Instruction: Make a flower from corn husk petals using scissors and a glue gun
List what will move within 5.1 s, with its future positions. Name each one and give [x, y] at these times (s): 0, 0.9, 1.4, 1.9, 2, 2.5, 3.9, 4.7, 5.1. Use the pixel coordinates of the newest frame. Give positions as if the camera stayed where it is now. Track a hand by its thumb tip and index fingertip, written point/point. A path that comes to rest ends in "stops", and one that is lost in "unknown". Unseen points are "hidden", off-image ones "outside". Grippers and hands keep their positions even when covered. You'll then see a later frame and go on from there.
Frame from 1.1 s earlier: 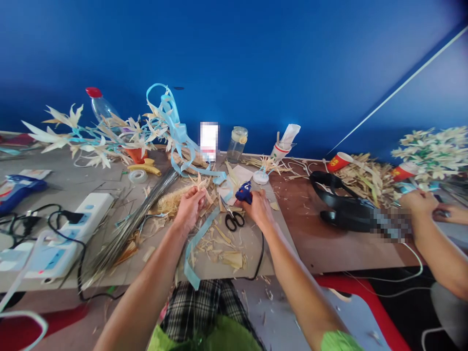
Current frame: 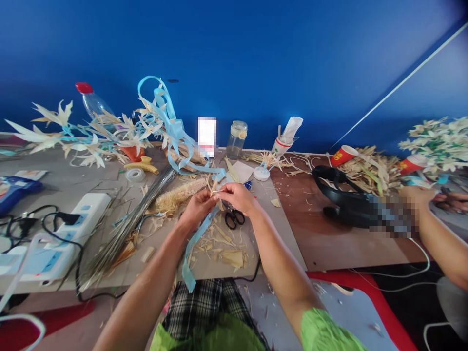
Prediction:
left hand: [219, 197]/[213, 202] [215, 195]/[214, 195] [218, 195]/[215, 192] [219, 195]/[215, 194] [218, 195]/[215, 194] [217, 193]/[214, 193] [214, 192]/[210, 192] [207, 196]/[211, 192] [210, 196]/[210, 193]
right hand: [216, 195]/[218, 198] [232, 179]/[233, 183] [229, 180]/[229, 184] [228, 181]/[228, 185] [227, 181]/[227, 185] [227, 182]/[227, 186] [217, 192]/[216, 191] [214, 197]/[213, 191] [215, 196]/[214, 192]

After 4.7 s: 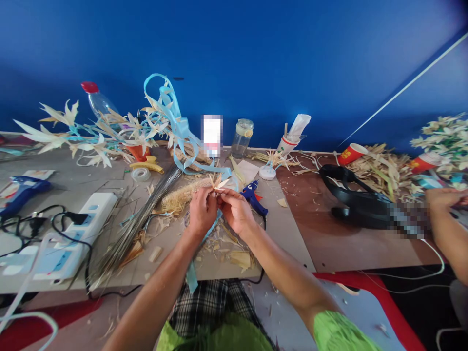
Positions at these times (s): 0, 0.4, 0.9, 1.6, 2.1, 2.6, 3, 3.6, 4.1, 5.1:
corn husk flower on a wire stem: [218, 184] [219, 186] [220, 188] [224, 190] [222, 189] [221, 191] [221, 192] [210, 180] [210, 179] [203, 180]
left hand: [214, 196]/[218, 192] [216, 196]/[217, 193] [214, 193]/[214, 194] [216, 195]/[218, 197] [215, 194]/[216, 197] [215, 195]/[215, 198] [218, 197]/[217, 198] [210, 188]/[208, 189] [213, 186]/[208, 189] [207, 188]/[207, 189]
right hand: [221, 197]/[220, 191] [222, 197]/[222, 192] [234, 185]/[229, 185] [231, 186]/[234, 189] [234, 181]/[232, 189] [228, 186]/[231, 190] [224, 188]/[227, 194] [234, 180]/[225, 186] [207, 205]/[210, 204] [215, 204]/[215, 206]

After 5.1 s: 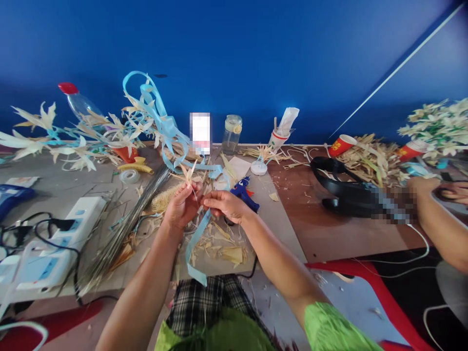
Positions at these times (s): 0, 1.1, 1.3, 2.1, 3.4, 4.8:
corn husk flower on a wire stem: [190, 179] [193, 179] [197, 180] [209, 183] stops
left hand: [194, 187]/[194, 188] [195, 186]/[194, 189] [199, 188]/[197, 192] [210, 192]/[210, 194] stops
right hand: [203, 203]/[204, 204] [215, 213]/[215, 213] [218, 226]/[222, 223] [218, 185]/[222, 187] [226, 176]/[230, 182] [219, 186]/[219, 192]

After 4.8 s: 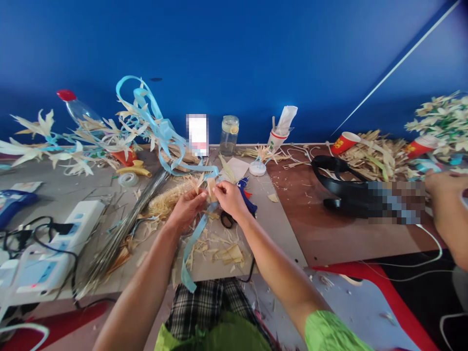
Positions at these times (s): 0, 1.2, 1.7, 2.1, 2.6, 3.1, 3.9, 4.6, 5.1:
left hand: [207, 194]/[205, 197] [206, 194]/[199, 203] [207, 197]/[206, 197] [207, 197]/[204, 199] [207, 197]/[207, 197] [206, 198]/[204, 201] [203, 198]/[199, 202] [207, 197]/[201, 205] [209, 201]/[203, 208]
right hand: [214, 188]/[215, 194] [206, 192]/[209, 192] [205, 192]/[208, 197] [205, 191]/[211, 197] [203, 193]/[211, 198] [201, 192]/[209, 196] [201, 192]/[209, 198] [213, 186]/[215, 190] [211, 188]/[214, 189]

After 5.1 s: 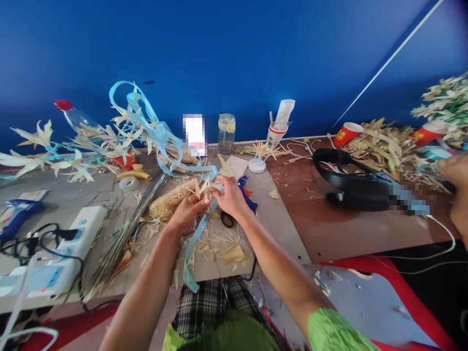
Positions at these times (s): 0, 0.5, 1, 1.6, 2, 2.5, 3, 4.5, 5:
corn husk flower on a wire stem: [203, 187] [203, 187] [201, 187] [199, 183] [197, 184] [191, 183] [205, 187] stops
left hand: [209, 201]/[203, 209] [209, 197]/[206, 203] [200, 192]/[211, 191] [203, 195]/[203, 190] [199, 196]/[203, 195] [193, 192]/[198, 192] [204, 200]/[207, 199] [206, 200]/[210, 198] [208, 201]/[206, 201]
right hand: [209, 189]/[214, 189] [209, 190]/[213, 194] [215, 184]/[221, 191] [215, 182]/[222, 189] [215, 183]/[221, 190] [215, 181]/[222, 190] [213, 183]/[220, 191] stops

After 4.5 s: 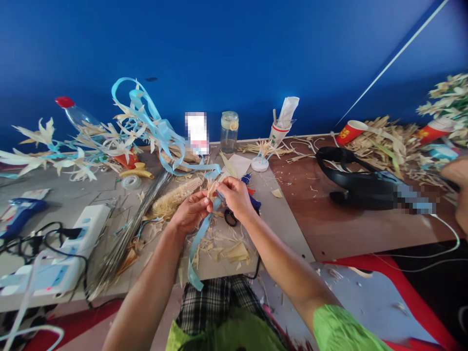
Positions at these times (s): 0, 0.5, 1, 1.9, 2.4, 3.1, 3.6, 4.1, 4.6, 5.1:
corn husk flower on a wire stem: [212, 187] [211, 186] [211, 186] [206, 186] [204, 187] [201, 188] [195, 186] [191, 187] stops
black-handled scissors: [230, 214] [230, 214] [230, 214] [230, 214] [230, 214] [230, 214] [230, 214] [230, 214] [228, 215] [239, 195]
left hand: [210, 199]/[214, 196] [213, 200]/[210, 199] [215, 199]/[209, 198] [207, 195]/[208, 193] [209, 195]/[206, 198] [210, 194]/[205, 199] [204, 190]/[198, 196] stops
right hand: [216, 183]/[219, 191] [216, 184]/[221, 191] [217, 183]/[223, 191] [215, 185]/[221, 192] [219, 182]/[224, 190] [223, 179]/[226, 184] [223, 177]/[228, 186] [220, 203]/[224, 198] [231, 216]/[232, 209] [238, 198]/[237, 194]

